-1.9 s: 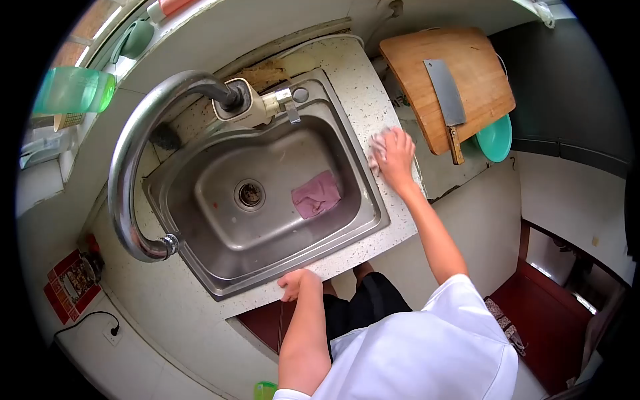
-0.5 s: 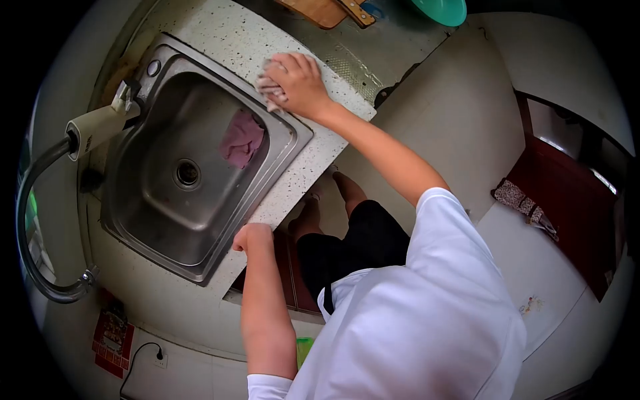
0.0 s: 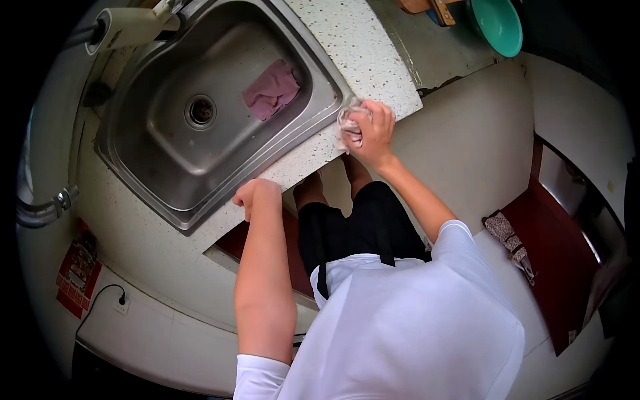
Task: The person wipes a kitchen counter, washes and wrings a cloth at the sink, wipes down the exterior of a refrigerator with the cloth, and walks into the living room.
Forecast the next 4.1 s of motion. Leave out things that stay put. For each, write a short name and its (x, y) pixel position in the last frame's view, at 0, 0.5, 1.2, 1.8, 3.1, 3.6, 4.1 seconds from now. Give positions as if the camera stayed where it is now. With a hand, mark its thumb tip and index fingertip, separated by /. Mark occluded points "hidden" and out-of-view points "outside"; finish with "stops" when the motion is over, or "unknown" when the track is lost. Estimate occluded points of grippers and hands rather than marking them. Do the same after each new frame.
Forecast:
beige cleaning cloth: (349, 124) (295, 136) (190, 224) (194, 221) (180, 216) (180, 213) (153, 190)
right hand: (342, 129)/(350, 118) (297, 137)/(287, 122) (184, 221)/(178, 213) (194, 222)/(181, 204) (180, 223)/(175, 202) (183, 223)/(175, 200) (149, 198)/(151, 179)

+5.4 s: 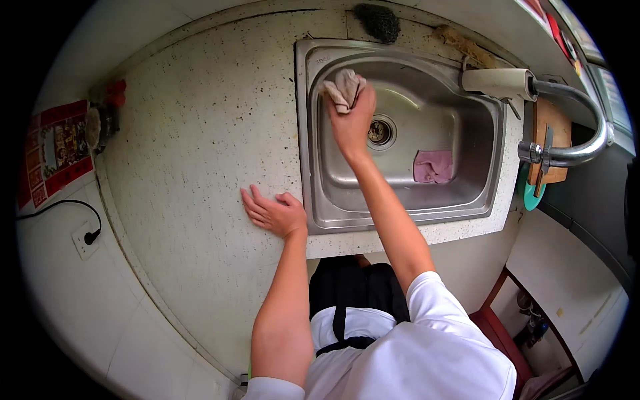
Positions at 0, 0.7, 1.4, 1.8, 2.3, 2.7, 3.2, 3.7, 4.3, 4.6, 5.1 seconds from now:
beige cleaning cloth: (343, 89) (319, 20) (378, 135) (523, 131) (475, 120) (434, 130) (449, 137) (446, 136) (420, 154) (425, 149) (454, 158)
left hand: (277, 197)/(252, 187) (278, 198)/(252, 186) (277, 197)/(253, 185) (276, 197)/(252, 189) (267, 220)/(249, 212) (352, 280)/(352, 272) (440, 152)/(429, 144) (439, 146)/(432, 138) (381, 165)/(371, 164) (420, 143)/(430, 145) (446, 146)/(454, 143)
right hand: (329, 95)/(355, 77) (312, 38)/(321, 13) (372, 145)/(383, 125) (516, 140)/(535, 118) (465, 127)/(468, 111) (450, 112)/(425, 109) (466, 133)/(441, 137) (458, 143)/(451, 143) (448, 130)/(441, 130) (438, 170)/(434, 161) (467, 150)/(465, 149)

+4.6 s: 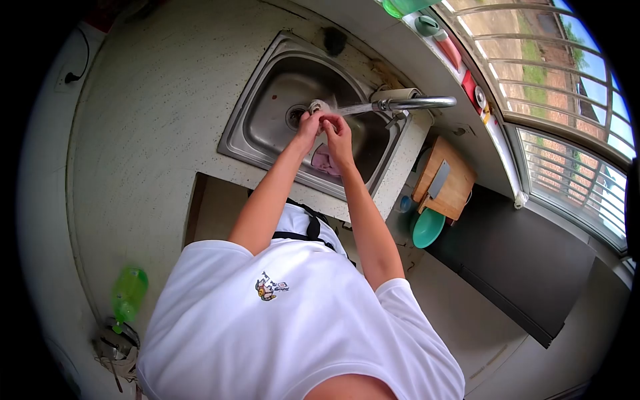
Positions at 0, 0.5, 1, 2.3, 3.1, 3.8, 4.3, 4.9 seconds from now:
beige cleaning cloth: (320, 109) (337, 121) (334, 113) (338, 108) (335, 117) (371, 152) (356, 130) (346, 128)
left hand: (319, 107)/(326, 112) (334, 110)/(342, 113) (320, 109)/(314, 112) (350, 119)/(348, 113) (340, 105)/(342, 108) (331, 107)/(337, 116) (316, 101)/(330, 99) (296, 94)/(322, 92)
right hand: (323, 120)/(323, 116) (347, 116)/(347, 117) (355, 106)/(347, 109) (361, 111)/(346, 105) (360, 112)/(353, 115) (420, 149)/(404, 158) (406, 140)/(403, 142) (396, 140)/(390, 142)

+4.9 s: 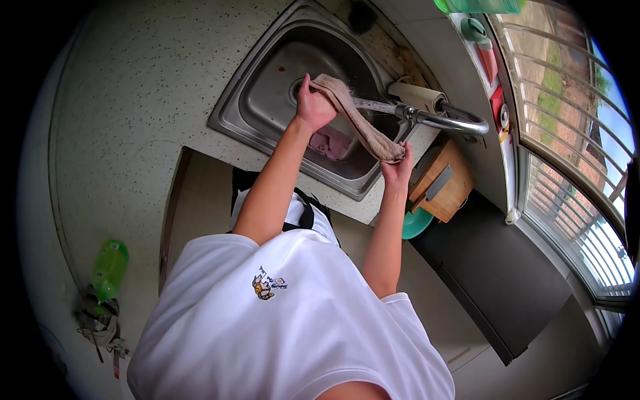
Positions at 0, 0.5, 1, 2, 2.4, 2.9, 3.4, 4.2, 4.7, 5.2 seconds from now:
beige cleaning cloth: (357, 120) (371, 138) (357, 129) (346, 108) (343, 110) (353, 103) (333, 102) (336, 100) (338, 101) (342, 107)
left hand: (307, 72)/(337, 75) (343, 76)/(375, 88) (361, 104)/(357, 107) (333, 93)/(323, 87) (330, 96)/(335, 100) (336, 85)/(338, 97) (311, 82)/(315, 93) (313, 89)/(325, 73) (313, 79)/(332, 78) (323, 81)/(336, 86)
right hand: (408, 142)/(400, 142) (410, 162)/(403, 163) (387, 134)/(381, 130) (359, 97)/(348, 96) (357, 101)/(351, 96) (369, 101)/(365, 95) (352, 92)/(345, 94) (354, 106)/(352, 95) (369, 97)/(356, 90) (356, 108)/(348, 103)

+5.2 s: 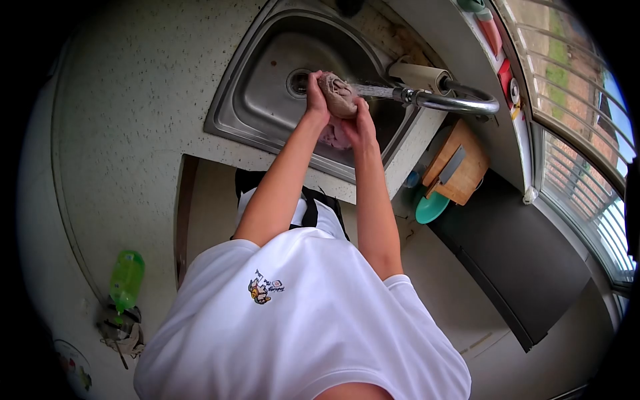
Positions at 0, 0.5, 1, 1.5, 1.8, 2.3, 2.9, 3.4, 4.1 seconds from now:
beige cleaning cloth: (339, 95) (349, 95) (325, 91) (337, 98) (344, 105) (342, 103) (343, 109) (354, 121) (349, 148)
chrome faucet lever: hidden hidden hidden hidden (411, 99) (410, 98) (423, 89) stops
left hand: (316, 70)/(330, 74) (336, 83)/(337, 83) (317, 89)/(316, 82) (328, 81)/(337, 84) (349, 95)/(347, 91) (349, 89)/(344, 82) (350, 95)/(348, 92) (354, 107)/(366, 118) (361, 128)/(363, 150)
right hand: (355, 95)/(346, 90) (373, 86)/(372, 73) (349, 83)/(342, 77) (363, 102)/(355, 91) (406, 109)/(412, 108) (408, 102)/(405, 100) (397, 118)/(409, 107) (355, 143)/(358, 128) (367, 142)/(374, 132)

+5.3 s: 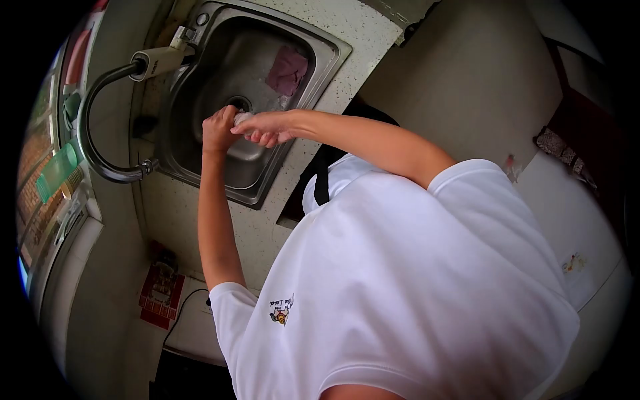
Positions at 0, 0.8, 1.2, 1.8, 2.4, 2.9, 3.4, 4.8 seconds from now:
beige cleaning cloth: (241, 120) (231, 144) (302, 152) (523, 117) (546, 237) (482, 268) (462, 290) (558, 190)
left hand: (243, 119)/(234, 115) (239, 159)/(224, 157) (322, 158)/(298, 152) (531, 116)/(534, 130) (548, 222)/(539, 234) (486, 269)/(483, 265) (513, 341)/(513, 347) (553, 198)/(553, 188)
right hand: (233, 134)/(248, 134) (270, 104)/(279, 90) (307, 152)/(300, 118) (524, 109)/(514, 98) (549, 252)/(552, 242) (472, 278)/(478, 266) (457, 294)/(470, 285) (563, 194)/(561, 187)

